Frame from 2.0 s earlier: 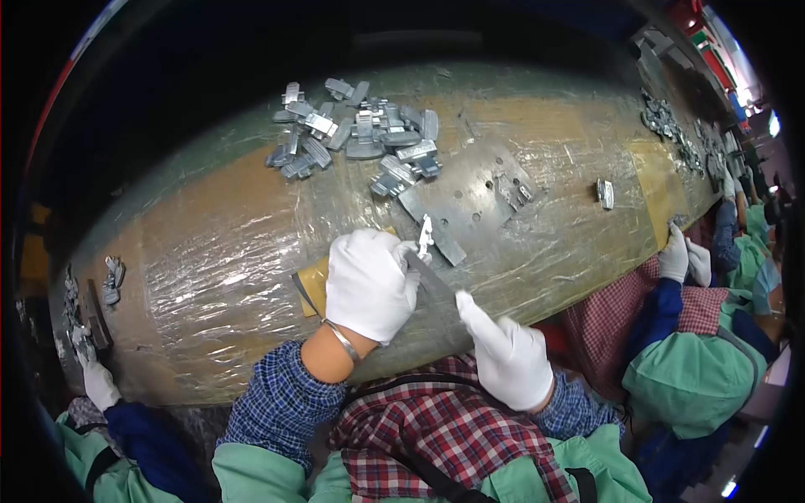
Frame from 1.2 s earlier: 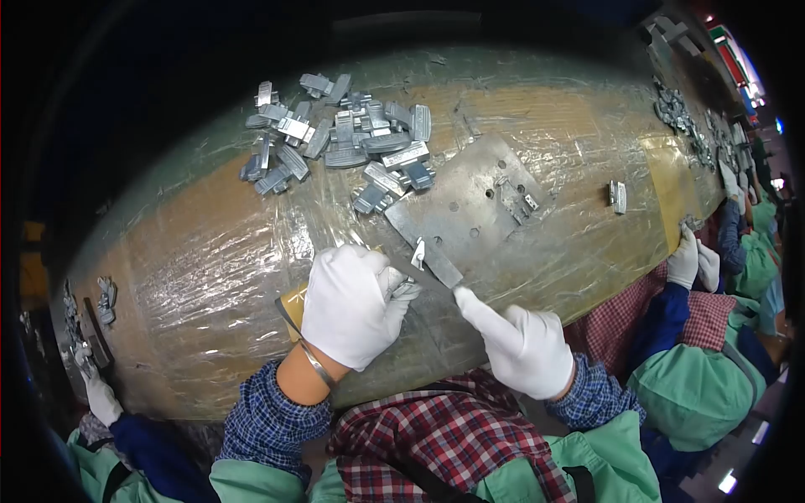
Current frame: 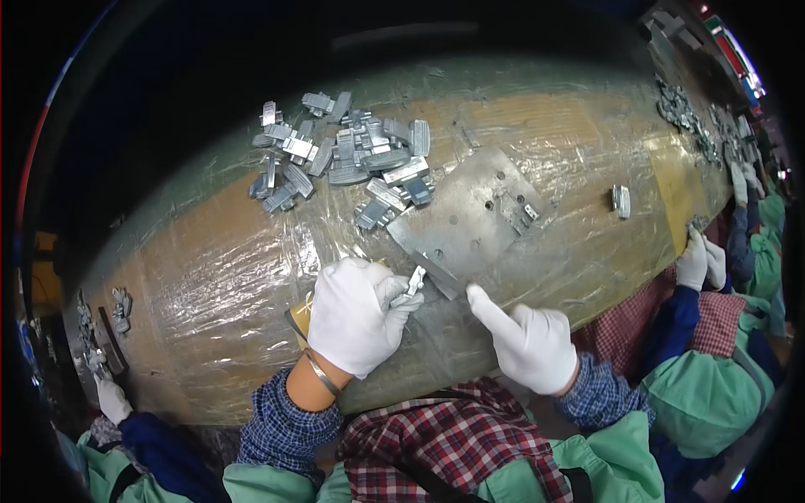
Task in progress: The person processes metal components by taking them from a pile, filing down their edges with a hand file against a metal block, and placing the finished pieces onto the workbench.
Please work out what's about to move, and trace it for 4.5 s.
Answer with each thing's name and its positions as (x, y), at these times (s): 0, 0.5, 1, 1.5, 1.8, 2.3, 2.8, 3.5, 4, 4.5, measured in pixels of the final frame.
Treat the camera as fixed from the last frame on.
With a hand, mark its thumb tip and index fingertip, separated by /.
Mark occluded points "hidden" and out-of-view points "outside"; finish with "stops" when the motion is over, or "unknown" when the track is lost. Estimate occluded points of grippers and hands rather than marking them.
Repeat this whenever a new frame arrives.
flat metal hand file: (440, 273) (448, 221) (537, 235) (476, 56) (338, 89) (533, 219) (459, 273) (404, 312) (392, 283) (434, 273)
small silver metal component: (413, 284) (180, 271) (135, 276) stops
small silver metal component: (263, 179) (263, 179) (250, 189) (246, 251) (259, 261) (299, 294) (420, 279) (415, 276) (420, 274) (415, 285)
small silver metal component: (620, 201) (620, 201) (620, 201) (478, 109) (343, 142) hidden hidden hidden hidden hidden
left hand: (411, 300)/(401, 296) (189, 295)/(169, 275) (250, 187)/(242, 186) (241, 262)/(236, 249) (263, 282)/(253, 265) (310, 312)/(307, 298) (407, 301)/(401, 296) (406, 298)/(398, 299) (399, 300)/(394, 296) (415, 300)/(400, 295)
right hand: (502, 326)/(468, 291) (485, 277)/(476, 243) (542, 254)/(550, 240) (478, 92)/(476, 115) (354, 140)/(370, 138) (517, 282)/(499, 272) (491, 333)/(484, 290) (465, 371)/(429, 337) (452, 348)/(416, 308) (488, 338)/(462, 300)

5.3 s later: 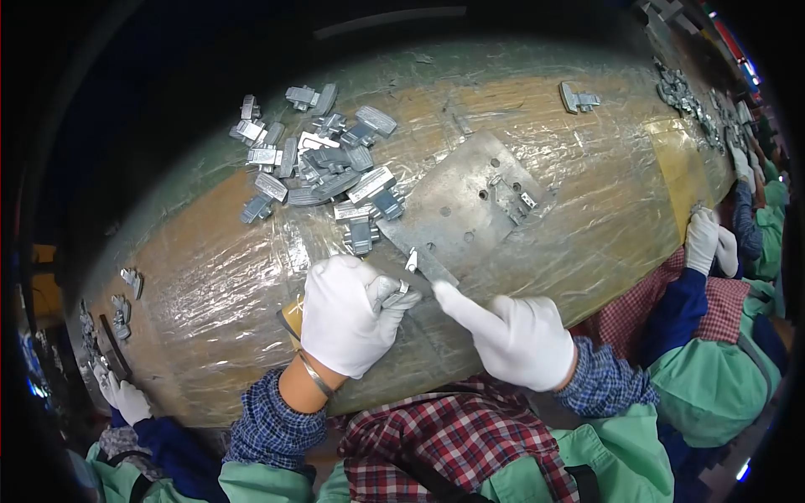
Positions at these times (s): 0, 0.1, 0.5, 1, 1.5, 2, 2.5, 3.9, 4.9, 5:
flat metal hand file: (409, 272) (390, 263) (390, 252) (440, 272) (417, 243) (399, 235) (465, 202) (402, 304) (372, 254) (398, 251)
small silver metal component: (409, 272) (409, 271) (409, 276) (409, 279) (415, 269) (381, 285) (398, 250) (422, 254) (404, 257) (412, 254)
left hand: (407, 301)/(395, 296) (407, 302)/(395, 296) (410, 298)/(395, 295) (408, 298)/(395, 292) (413, 298)/(400, 290) (381, 314)/(424, 281) (390, 287)/(379, 274) (397, 287)/(385, 266) (403, 285)/(386, 264) (405, 284)/(385, 259)
right hand: (485, 329)/(435, 285) (480, 326)/(431, 282) (479, 305)/(425, 263) (506, 326)/(466, 290) (493, 302)/(454, 262) (413, 294)/(420, 288) (447, 273)/(450, 250) (471, 371)/(431, 339) (442, 319)/(402, 274) (455, 309)/(430, 262)

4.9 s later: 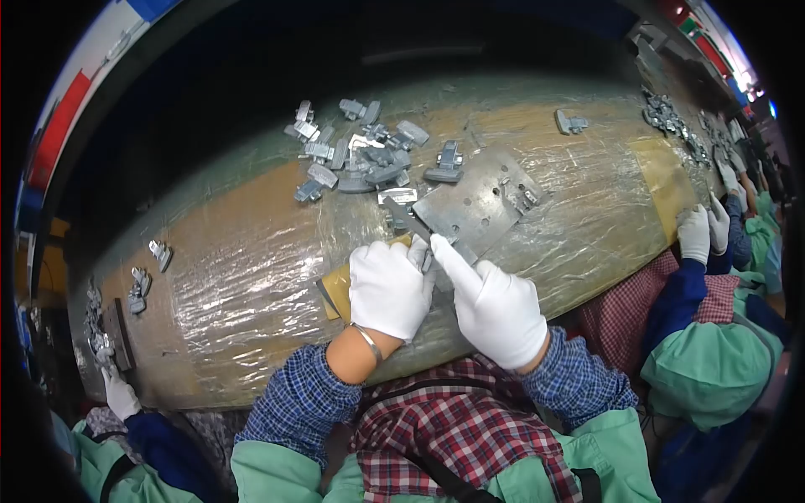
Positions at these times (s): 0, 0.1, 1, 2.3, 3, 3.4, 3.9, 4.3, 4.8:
flat metal hand file: (413, 224) (434, 221) (437, 244) (434, 219) (453, 209) (457, 203) (602, 137) (530, 79) (373, 83)
small silver metal component: (425, 254) (433, 251) (437, 253) (426, 258) (212, 257) (136, 302) (136, 302) hidden hidden
small silver metal component: (314, 184) (314, 184) (314, 184) (314, 184) (314, 184) (303, 194) (288, 208) (276, 220) (235, 226)
small silver metal component: (445, 163) (445, 163) (445, 163) (445, 163) (445, 163) (445, 163) (445, 163) (445, 163) (427, 190)
left hand: (432, 261)/(417, 244) (433, 259)/(417, 239) (431, 261)/(422, 253) (433, 257)/(424, 238) (204, 256)/(191, 242) (329, 174)/(303, 182) (314, 201)/(323, 170) (305, 238)/(278, 230) (262, 251)/(233, 227)
right hand: (466, 283)/(437, 238) (477, 274)/(460, 226) (485, 310)/(459, 263) (485, 272)/(462, 222) (489, 260)/(476, 229) (496, 257)/(483, 228) (576, 154)/(557, 143) (529, 106)/(524, 107) (405, 134)/(411, 128)

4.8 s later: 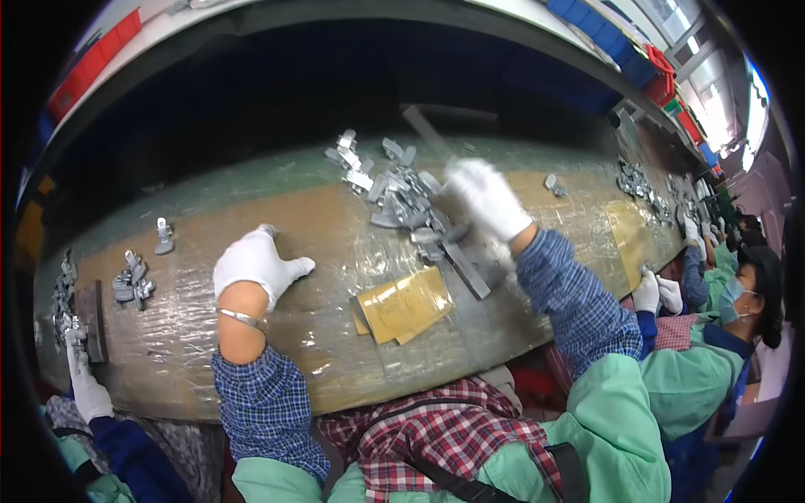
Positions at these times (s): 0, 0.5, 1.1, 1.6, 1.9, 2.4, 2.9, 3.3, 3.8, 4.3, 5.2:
flat metal hand file: (428, 133) (486, 139) (529, 236) (460, 281) (459, 299) (453, 283) (456, 308) (454, 298) (449, 277) (454, 307) (460, 284)
small silver metal component: (268, 231) (309, 238) (455, 286) (449, 282) (449, 280) (450, 279) (449, 283) (452, 279) (455, 278) stops
small silver metal component: (555, 186) (494, 184) (455, 200) stops
left hand: (298, 262)/(265, 233) (311, 241)/(309, 227) (444, 293)/(438, 285) (448, 295)/(442, 293) (445, 296)/(437, 295) (450, 295)/(438, 297) (449, 303)/(438, 301) (446, 296)/(443, 292) (445, 294)/(441, 293) (450, 289)/(441, 294) (451, 300)/(451, 288)
right hand: (448, 183)/(448, 177) (493, 166)/(488, 178) (530, 283)/(515, 293) (494, 330)/(485, 294) (497, 345)/(483, 309) (487, 334)/(472, 294) (496, 357)/(481, 319) (494, 350)/(479, 310) (481, 333)/(466, 293) (486, 353)/(470, 317) (502, 328)/(480, 292)

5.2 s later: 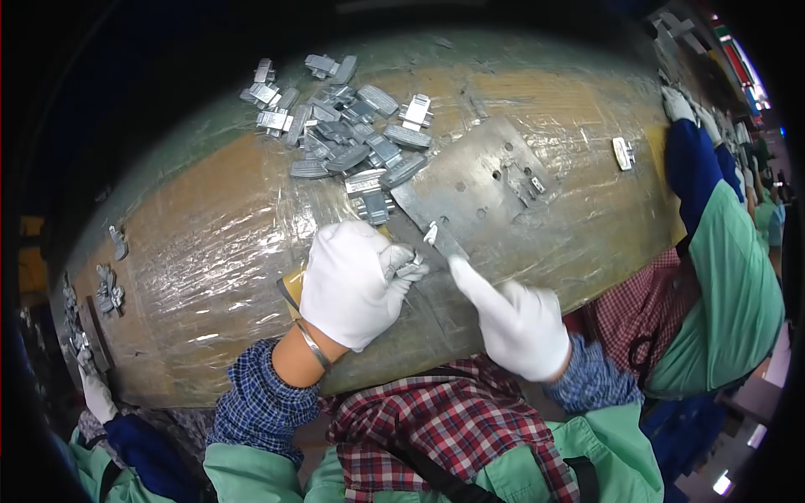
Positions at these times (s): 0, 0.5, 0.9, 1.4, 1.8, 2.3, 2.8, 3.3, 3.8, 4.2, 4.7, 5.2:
flat metal hand file: (425, 249) (437, 264) (451, 247) (455, 185) (391, 164) (484, 217) (386, 256) (380, 234) (402, 245) (390, 226) (383, 240) (403, 221)
small silver metal component: (423, 245) (425, 244) (420, 253) (430, 268) (392, 258) (424, 266) (428, 264) (422, 262) (420, 268) (411, 275) (418, 260) (416, 274)
left hand: (412, 272)/(407, 258) (413, 269)/(402, 261) (415, 272)/(409, 258) (404, 279)/(417, 251) (395, 278)/(383, 230) (409, 263)/(394, 256) (414, 258)/(396, 256) (407, 264)/(393, 257) (412, 265)/(395, 260) (410, 265)/(398, 257) (413, 263)/(397, 262) (417, 261)/(401, 257)
right hand: (489, 308)/(450, 266) (507, 315)/(464, 280) (510, 309)/(475, 265) (472, 250)/(460, 214) (426, 243)/(421, 215) (491, 287)/(486, 265) (462, 323)/(424, 278) (455, 306)/(420, 258) (466, 317)/(430, 270) (454, 303)/(422, 255) (464, 317)/(425, 269) (467, 306)/(441, 253)

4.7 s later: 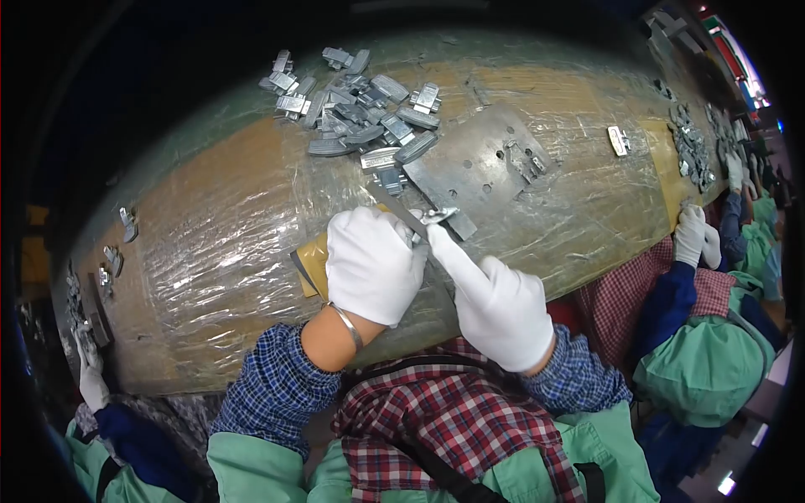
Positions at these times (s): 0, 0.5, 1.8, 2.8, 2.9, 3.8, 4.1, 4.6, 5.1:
flat metal hand file: (396, 210) (416, 190) (435, 228) (428, 177) (452, 195) (467, 169) (466, 169) (460, 176) (458, 177)
small silver metal component: (431, 219) (425, 229) (439, 224) (431, 220) (431, 225) (233, 226) (121, 220) stops
small silver metal component: (296, 104) (296, 104) (296, 104) (296, 104) (296, 104) (296, 104) (296, 104) (248, 171) (425, 226)
left hand: (423, 235)/(409, 233) (427, 233)/(412, 229) (425, 241)/(412, 239) (430, 228)/(410, 231) (431, 227)/(412, 228) (247, 241)/(231, 243) (246, 138)/(240, 112) (258, 179)/(249, 158) (427, 243)/(412, 228)
right hand: (473, 288)/(437, 234) (476, 275)/(452, 217) (483, 306)/(462, 253) (479, 252)/(464, 198) (496, 272)/(486, 220) (498, 237)/(495, 190) (500, 239)/(497, 193) (495, 240)/(494, 198) (492, 240)/(490, 200)

